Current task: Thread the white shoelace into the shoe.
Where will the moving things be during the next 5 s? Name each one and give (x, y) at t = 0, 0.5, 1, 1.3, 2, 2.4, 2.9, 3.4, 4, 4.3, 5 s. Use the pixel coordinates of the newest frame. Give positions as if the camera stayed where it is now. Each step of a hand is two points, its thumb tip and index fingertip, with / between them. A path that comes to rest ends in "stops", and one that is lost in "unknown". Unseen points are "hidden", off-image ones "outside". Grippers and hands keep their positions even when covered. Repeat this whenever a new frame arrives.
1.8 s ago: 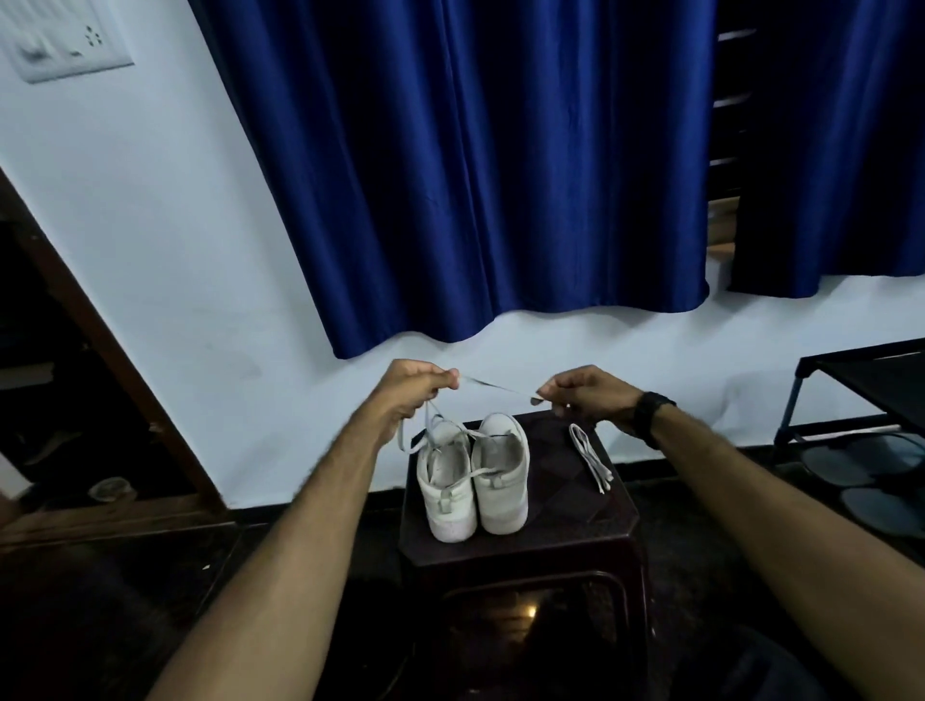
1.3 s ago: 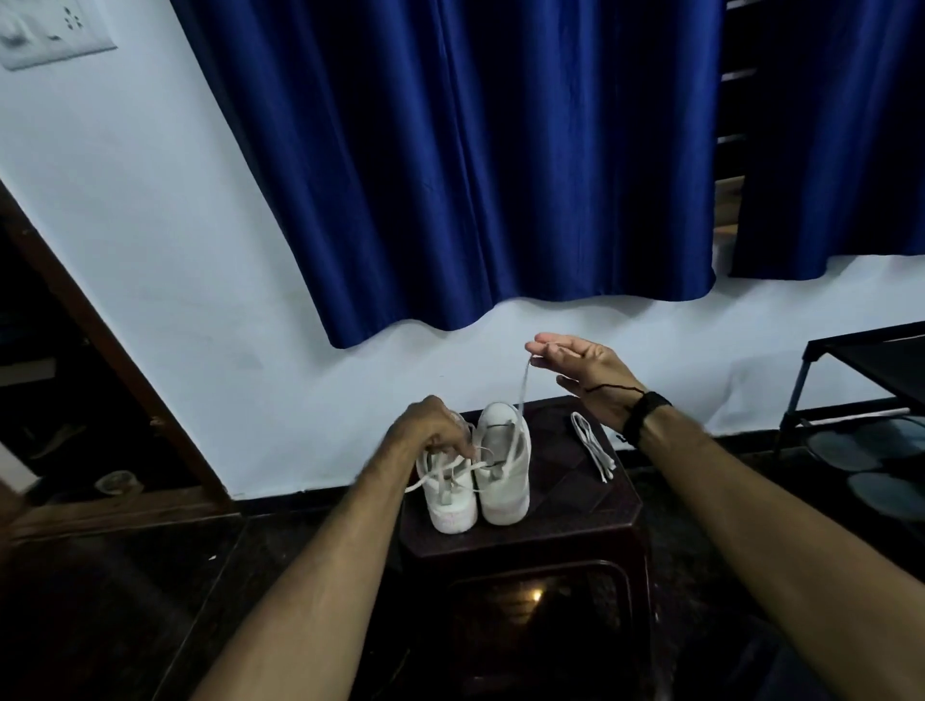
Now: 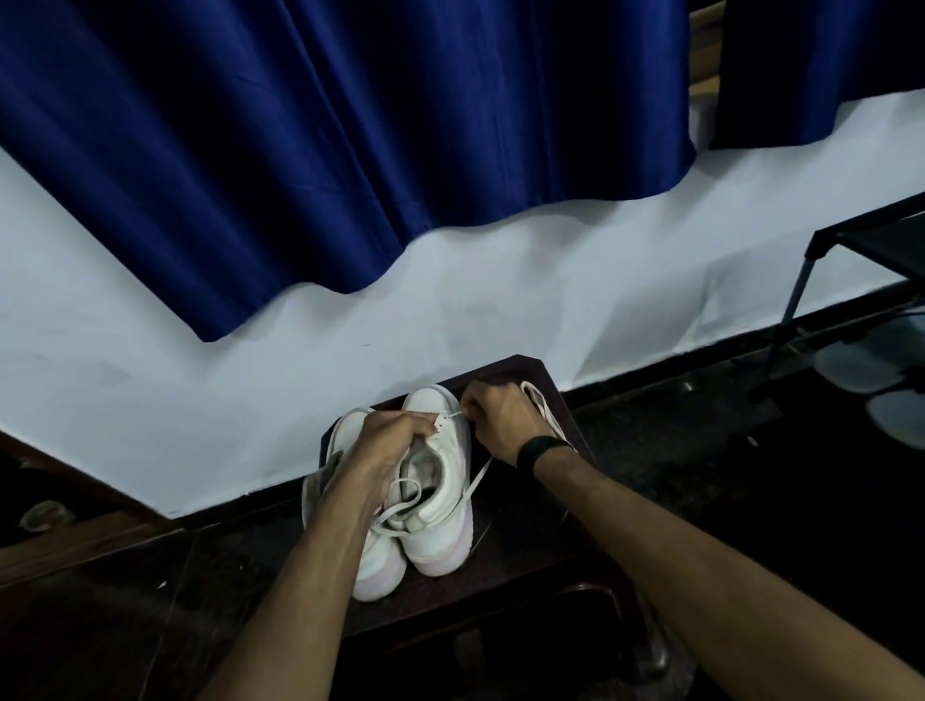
white sneaker: (437, 481) (436, 482) (437, 482) (438, 482) (427, 487) (426, 489) (422, 498) stops
long white shoelace: (462, 499) (462, 499) (463, 492) (464, 492) (400, 476) (339, 406) (340, 401) (291, 505) (323, 433) (324, 406) (359, 498)
left hand: (434, 439)/(444, 424) (434, 437)/(442, 421) (431, 427)/(442, 420) (431, 423)/(439, 420) (369, 393)/(391, 393) (252, 347)/(271, 332) (323, 352)/(324, 343) (269, 374)/(256, 345) (314, 387)/(317, 345) (261, 375)/(271, 332) (276, 385)/(289, 398)
right hand: (476, 409)/(466, 412) (470, 409)/(466, 409) (468, 405)/(459, 402) (461, 413)/(453, 412) (421, 459)/(467, 438) (428, 460)/(469, 453) (359, 394)/(367, 362) (405, 482)/(448, 511) (294, 419)/(315, 406) (321, 381)/(313, 416) (370, 435)/(368, 469)

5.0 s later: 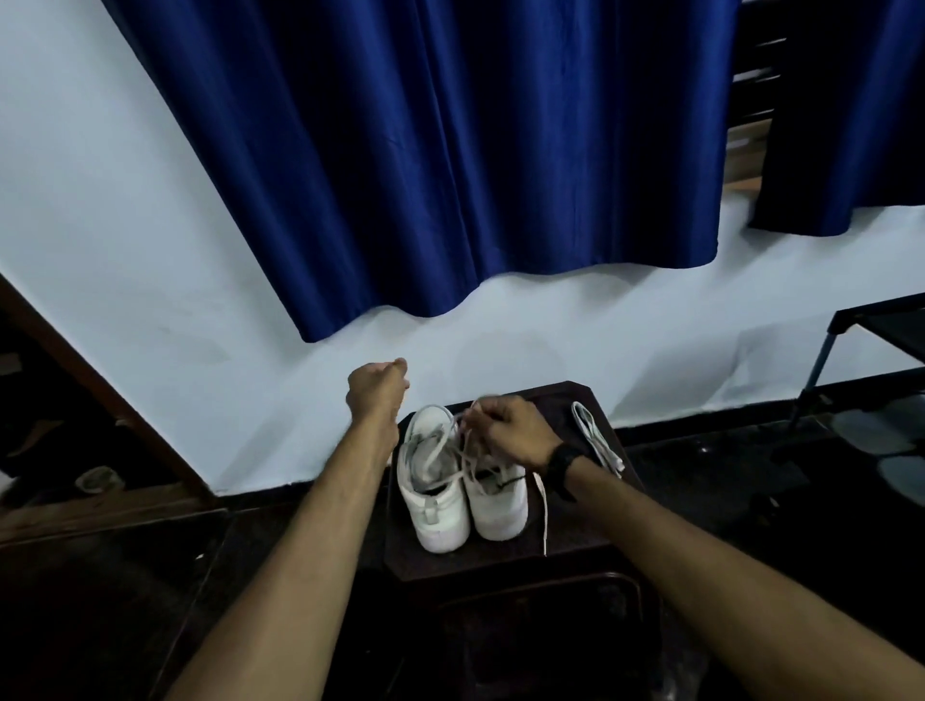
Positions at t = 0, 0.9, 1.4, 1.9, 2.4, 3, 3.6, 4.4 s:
long white shoelace: (452, 460) (434, 477) (457, 483) (465, 481) (463, 485) (466, 484) (467, 483) (498, 427)
left hand: (401, 365)/(410, 376) (420, 362)/(440, 370) (448, 413)/(465, 406) (446, 420)/(457, 422) (452, 423)/(461, 424) (455, 425)/(460, 424) (460, 422)/(466, 424) (493, 430)/(478, 425)
right hand: (467, 413)/(466, 436) (445, 458)/(455, 474) (464, 415)/(497, 402) (468, 430)/(495, 427) (477, 443)/(477, 434) (468, 443)/(473, 434) (472, 425)/(473, 432) (522, 403)/(512, 391)

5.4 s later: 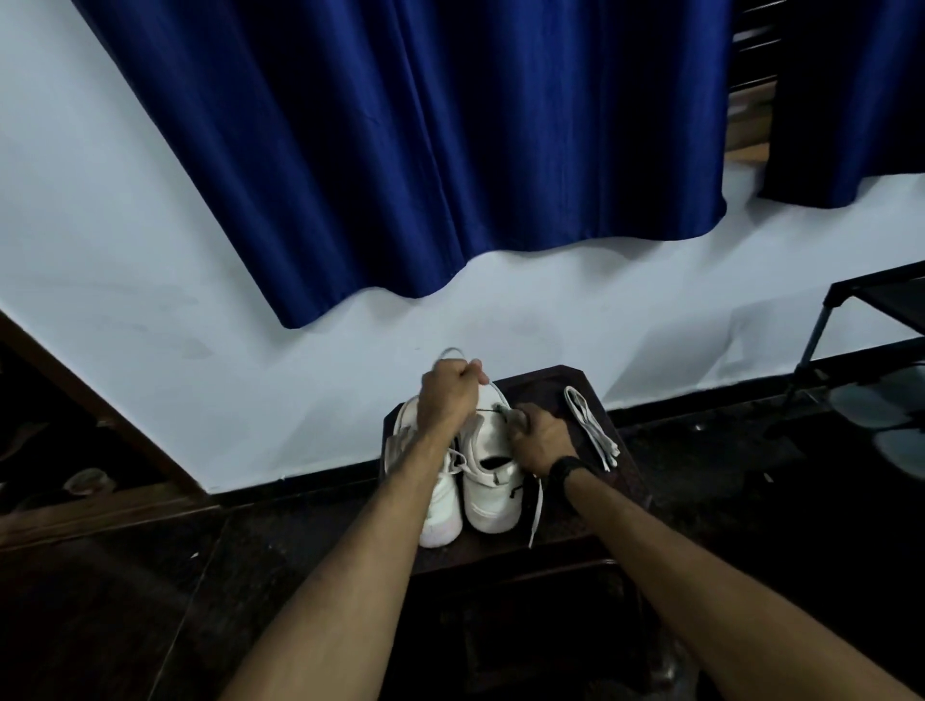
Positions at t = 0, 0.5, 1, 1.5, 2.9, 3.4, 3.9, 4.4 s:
white sneaker: (490, 458) (488, 462) (488, 461) (488, 459) (495, 462) (490, 465) (501, 474) (501, 474)
long white shoelace: (470, 387) (482, 418) (480, 413) (474, 405) (465, 384) (462, 384) (468, 378) (466, 395)
left hand: (475, 362)/(487, 385) (497, 416)/(487, 406) (481, 404)/(477, 402) (444, 387)/(448, 387) (443, 327)/(458, 325) (439, 332)/(453, 334) (438, 332)/(453, 331) (429, 342)/(446, 338)
right hand: (514, 420)/(514, 417) (504, 433)/(503, 404) (507, 428)/(516, 393) (507, 436)/(512, 409) (524, 434)/(538, 426) (464, 473)/(465, 460) (482, 370)/(483, 386) (555, 434)/(553, 427)

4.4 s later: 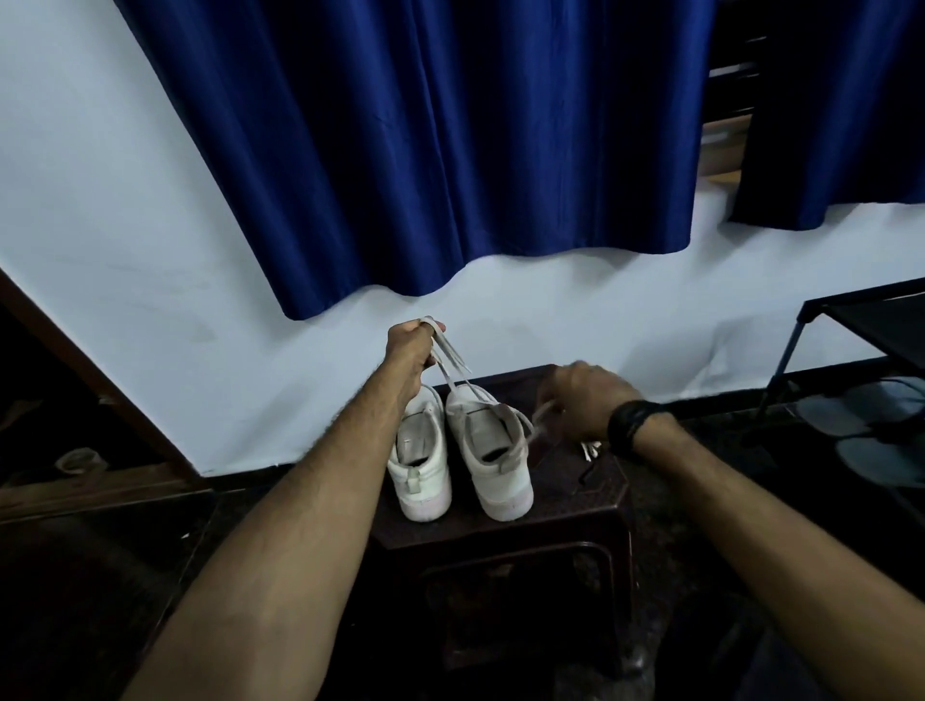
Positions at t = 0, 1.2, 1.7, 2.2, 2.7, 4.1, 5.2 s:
long white shoelace: (462, 382) (468, 373) (459, 280) (474, 299) (477, 366) (484, 329) (457, 317)
left hand: (431, 333)/(446, 330) (445, 315)/(461, 315) (445, 160)/(456, 161) (479, 197)/(499, 216) (464, 425)/(468, 430) (491, 445)/(469, 397) (473, 357)/(476, 365)
right hand: (541, 420)/(540, 414) (490, 428)/(505, 403) (493, 443)/(514, 414) (453, 339)/(443, 341) (478, 332)/(461, 354) (472, 257)/(462, 283) (431, 232)/(414, 261)

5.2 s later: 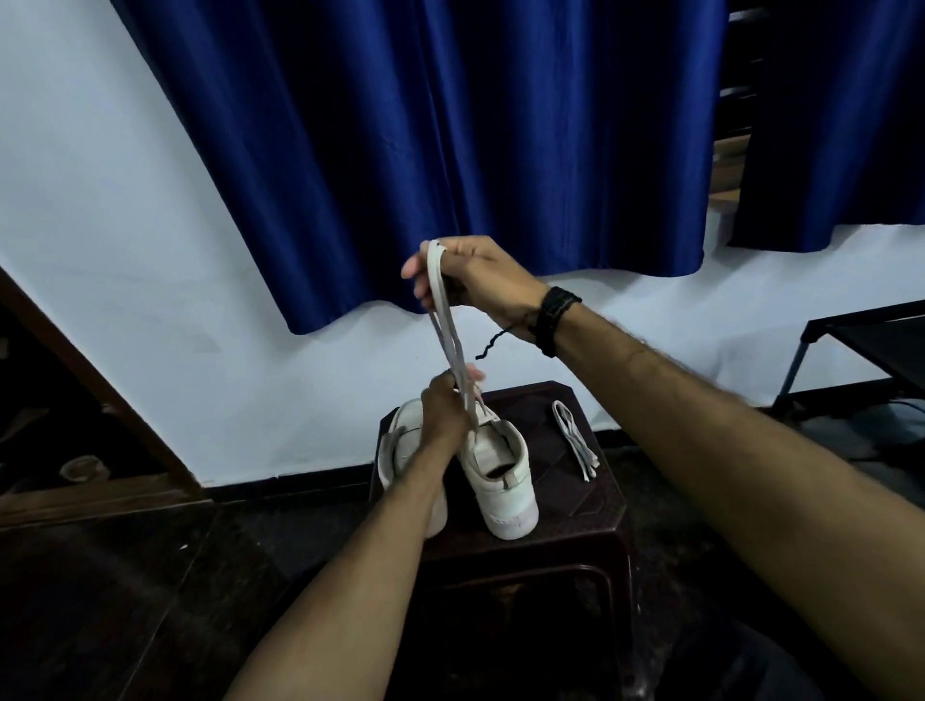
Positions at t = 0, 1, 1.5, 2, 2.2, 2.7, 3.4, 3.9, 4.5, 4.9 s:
long white shoelace: (451, 335) (474, 434) (482, 407) (478, 405) (491, 387) (477, 404) (472, 401) (485, 395) (479, 399) (468, 418)
left hand: (470, 374)/(472, 381) (473, 414)/(460, 415) (467, 428)/(475, 428) (460, 423)/(470, 415) (465, 424)/(463, 415) (471, 402)/(464, 411) (451, 425)/(460, 409) (469, 427)/(462, 415) (458, 408)/(459, 405) (463, 432)/(461, 423)
right hand: (426, 251)/(408, 280) (475, 411)/(492, 396) (475, 429)/(488, 418) (475, 430)/(484, 418) (503, 350)/(503, 360) (480, 433)/(477, 423) (472, 423)/(475, 423) (483, 357)/(480, 360) (477, 422)/(471, 418) (466, 412)/(467, 404)

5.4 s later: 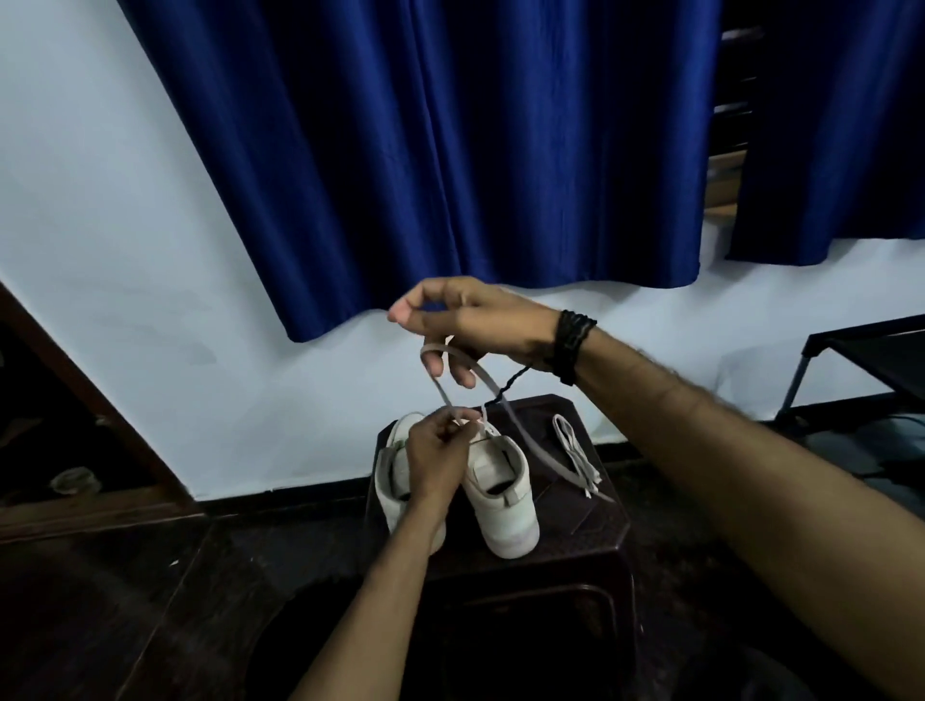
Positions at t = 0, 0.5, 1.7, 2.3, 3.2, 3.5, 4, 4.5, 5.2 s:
long white shoelace: (496, 393) (460, 568) (461, 534) (469, 551) (516, 536) (527, 541) (490, 555) (491, 569) (461, 580)
left hand: (469, 426)/(479, 425) (472, 494)/(466, 510) (482, 420)/(473, 418) (495, 458)/(495, 444) (545, 593)/(540, 611) (581, 650)/(580, 662) (474, 489)/(478, 506) (482, 504)/(461, 499) (469, 511)/(483, 529)
right hand: (399, 315)/(398, 323) (482, 424)/(487, 419) (515, 438)/(505, 437) (511, 440)/(506, 440) (514, 416)/(525, 441) (503, 475)/(514, 498) (496, 619)/(506, 644) (505, 554)/(505, 568) (480, 521)/(472, 570)

